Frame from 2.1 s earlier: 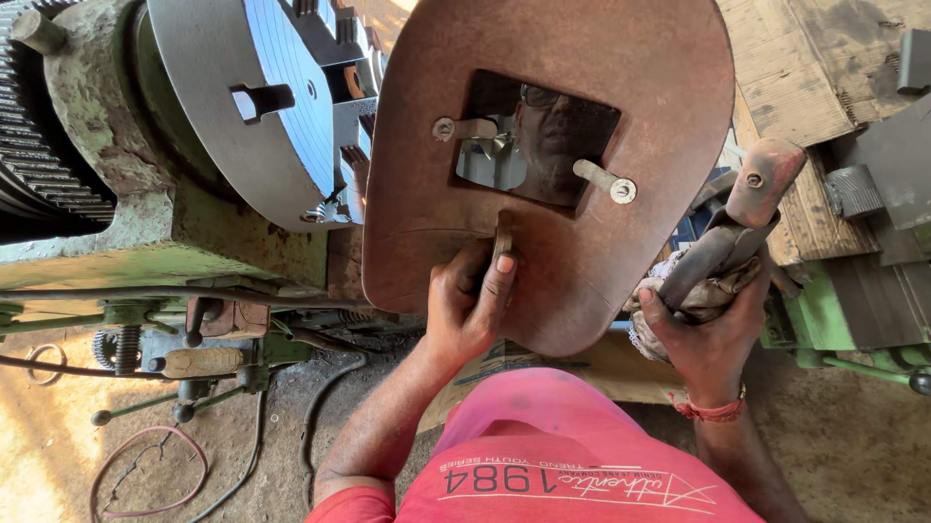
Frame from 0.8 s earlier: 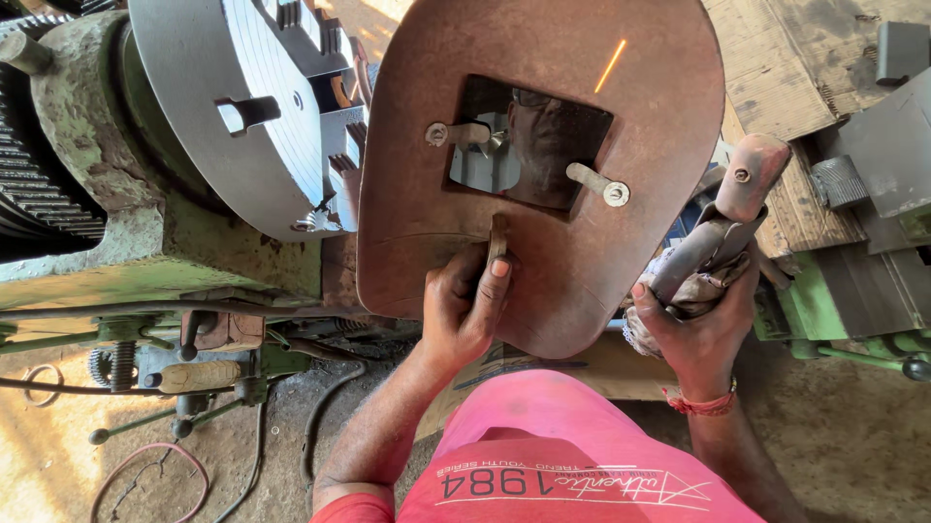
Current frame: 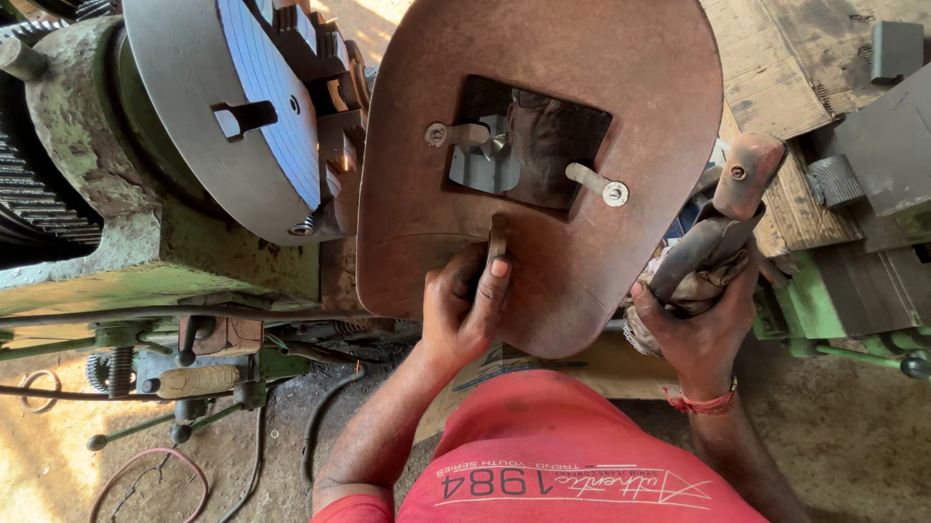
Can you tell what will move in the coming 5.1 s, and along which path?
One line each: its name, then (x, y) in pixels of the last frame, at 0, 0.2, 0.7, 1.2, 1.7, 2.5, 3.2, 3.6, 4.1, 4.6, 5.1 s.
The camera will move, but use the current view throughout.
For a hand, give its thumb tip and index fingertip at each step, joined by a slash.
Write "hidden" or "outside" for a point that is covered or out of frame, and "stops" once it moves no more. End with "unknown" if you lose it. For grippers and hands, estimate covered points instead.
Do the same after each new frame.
rag-wrapped electrode holder with welding rod: (713, 243) (714, 242) (710, 240) (715, 243) (711, 240) (708, 241) (702, 237) (703, 236) (704, 236) (700, 232) (697, 229)

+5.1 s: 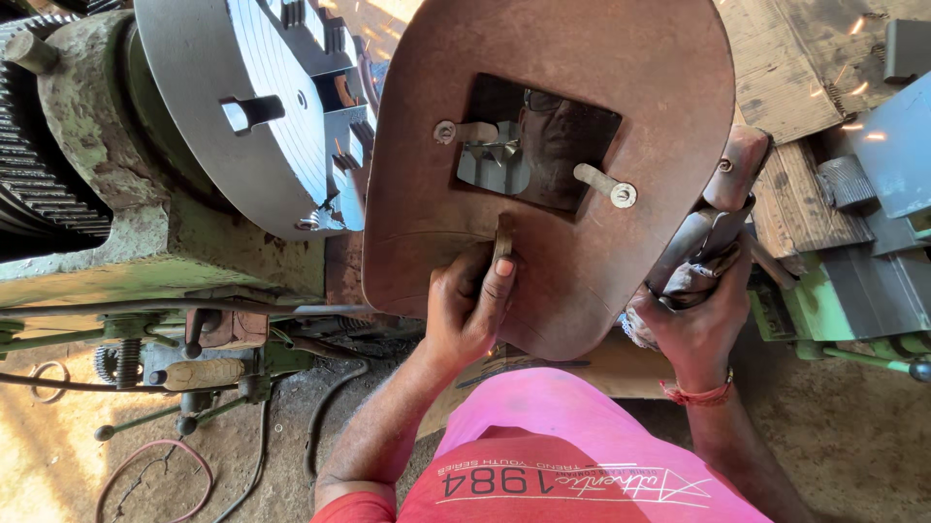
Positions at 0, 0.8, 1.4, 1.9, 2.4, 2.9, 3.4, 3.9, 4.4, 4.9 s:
brown handheld welding shield: (543, 170) (544, 172) (544, 169) (545, 170) (546, 175) (549, 179) (513, 188) (575, 254) (582, 244) (578, 245)
rag-wrapped electrode holder with welding rod: (706, 231) (706, 231) (707, 230) (708, 231) (713, 234) (718, 238) (788, 270) (788, 349) (810, 328) (762, 280)
left hand: (507, 260)/(514, 275) (506, 264)/(510, 284) (507, 264)/(515, 278) (508, 264)/(517, 274) (508, 269)/(515, 283) (510, 274)/(514, 293) (510, 275)/(496, 294) (578, 267)/(568, 260) (587, 259)/(568, 255) (656, 342)/(668, 308)
right hand: (633, 289)/(732, 229) (631, 284)/(731, 225) (630, 290)/(729, 222) (631, 289)/(728, 222) (628, 293)/(729, 220) (625, 293)/(734, 226) (703, 301)/(803, 273) (759, 357)/(782, 341) (774, 351)/(790, 323) (733, 319)/(742, 291)

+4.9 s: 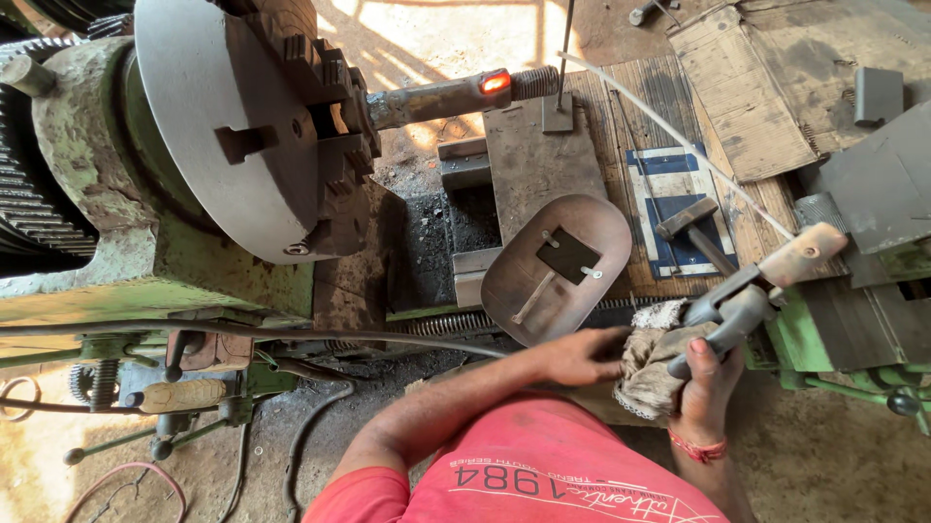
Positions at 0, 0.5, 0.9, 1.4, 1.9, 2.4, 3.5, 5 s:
rag-wrapped electrode holder with welding rod: (727, 308) (720, 312) (691, 313) (680, 320) (719, 321) (747, 334) (712, 326) (682, 275)
round steel lathe chuck with clamped shaft: (255, 123) (255, 123) (255, 123) (255, 123) (255, 123) (255, 123) (255, 123) (306, 171)
left hand: (630, 367)/(643, 333) (624, 356)/(627, 321) (657, 398)/(651, 366) (662, 386)/(663, 369) (702, 408)/(703, 369) (666, 338)/(667, 323) (651, 398)/(637, 347) (289, 123)/(249, 121)
right hand: (700, 346)/(710, 318) (687, 347)/(704, 313) (644, 356)/(666, 334) (669, 363)/(653, 340) (698, 341)/(677, 320) (720, 345)/(707, 308) (665, 380)/(674, 332) (660, 251)/(690, 224)

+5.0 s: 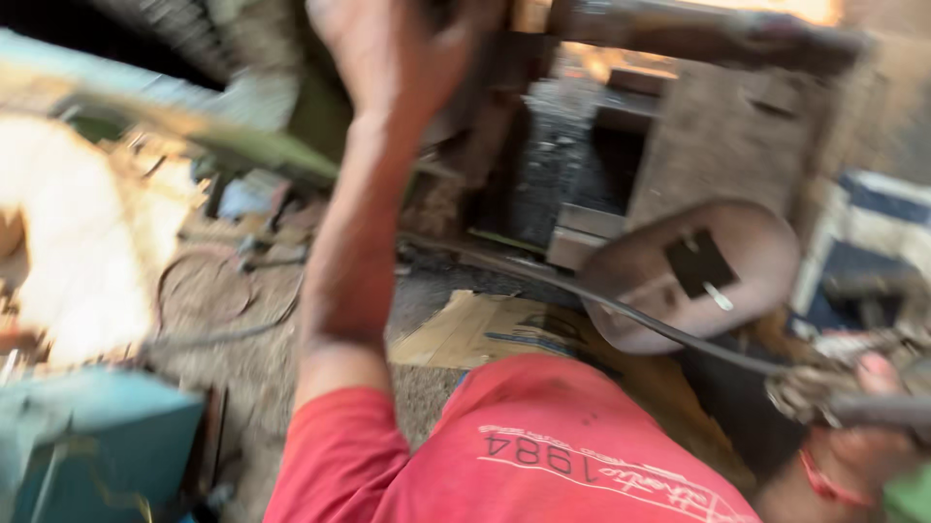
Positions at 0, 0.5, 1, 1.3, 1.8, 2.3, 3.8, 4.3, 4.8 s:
rag-wrapped electrode holder with welding rod: (866, 404) (913, 411) outside outside outside outside (912, 428) (925, 442) (923, 462)
round steel lathe chuck with clamped shaft: (465, 80) (460, 36) outside outside outside outside hidden hidden outside

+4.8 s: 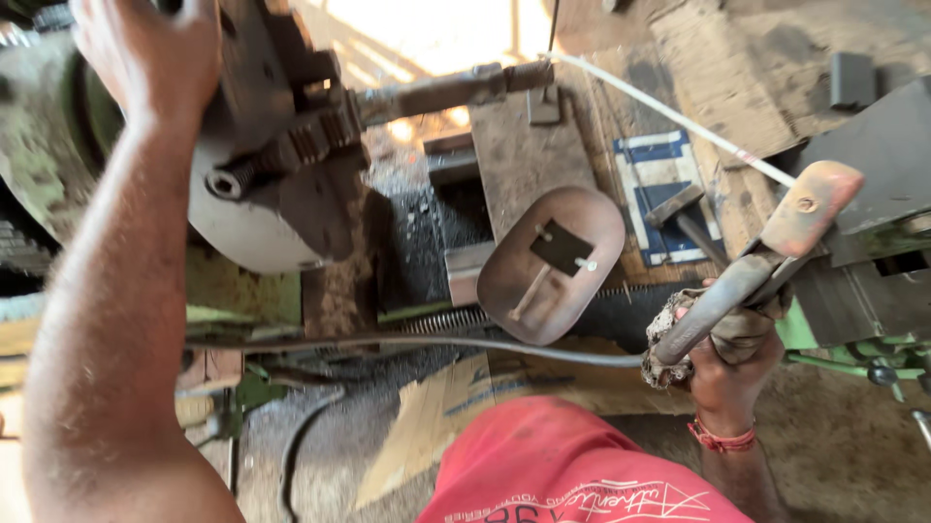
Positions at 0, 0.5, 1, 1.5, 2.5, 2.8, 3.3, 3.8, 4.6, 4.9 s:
brown handheld welding shield: (551, 264) (551, 264) (551, 264) (551, 264) (551, 264) (551, 264) (551, 264) (553, 263) (465, 201) (364, 198)
rag-wrapped electrode holder with welding rod: (735, 288) (714, 265) (708, 261) (700, 267) (739, 296) (737, 307) (724, 278) (738, 285) (746, 255) (694, 233)
round steel lathe chuck with clamped shaft: (255, 123) (245, 109) (248, 107) (252, 104) (246, 116) (250, 129) (233, 110) stops
left hand: outside (194, 18)/outside (173, 20)/outside (157, 15)/outside (216, 13)/outside (211, 22)/outside (440, 221)/(458, 204) (557, 277)/(531, 281) (457, 263)/(462, 268) (399, 277)/(416, 279)
right hand: (686, 320)/(707, 297) (674, 306)/(699, 289) (666, 301)/(691, 278) (662, 299)/(680, 276) (680, 321)/(710, 296) (672, 332)/(705, 310) (681, 314)/(704, 298) (689, 324)/(718, 290) (702, 298)/(731, 292) (657, 282)/(691, 261)

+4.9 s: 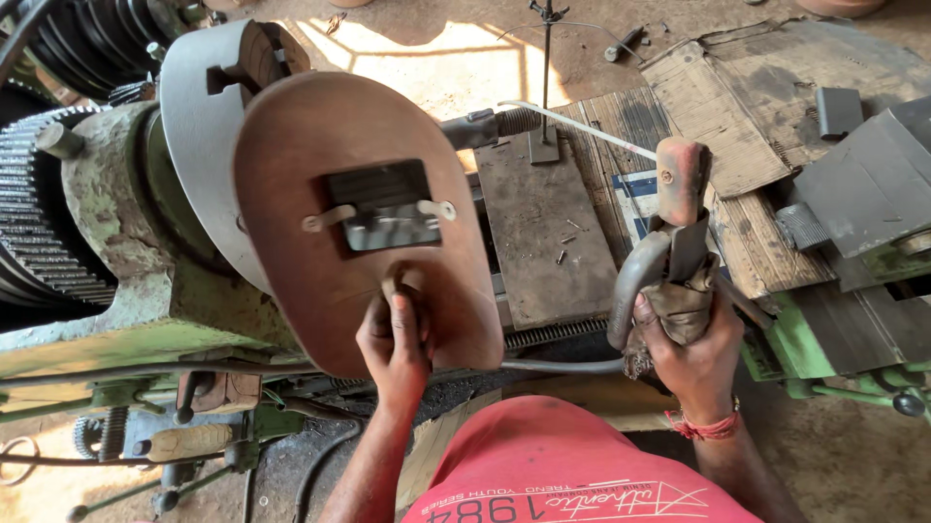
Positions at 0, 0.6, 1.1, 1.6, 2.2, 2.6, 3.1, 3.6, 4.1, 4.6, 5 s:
brown handheld welding shield: (371, 230) (381, 206) (481, 203) (535, 211) (522, 216) (522, 216) (521, 216) (520, 216) stops
rag-wrapped electrode holder with welding rod: (672, 254) (664, 248) (659, 243) (681, 279) (675, 253) (673, 250) (672, 248) (670, 248) (666, 244) (660, 249) (658, 248)
left hand: (401, 299)/(417, 301) (409, 288)/(427, 299) (479, 300)/(483, 313) (508, 312)/(507, 311) (503, 304)/(500, 317) (503, 303)/(501, 314) (502, 300)/(501, 311) (503, 299)/(498, 314) (500, 298)/(499, 308) stops
right hand: (641, 301)/(673, 281) (632, 293)/(661, 276) (633, 297)/(659, 273) (632, 298)/(660, 271) (634, 300)/(660, 276) (631, 298)/(658, 276) (631, 297)/(657, 276) (631, 296)/(657, 274) (626, 296)/(651, 273) (624, 300)/(649, 274) (624, 304)/(640, 277)

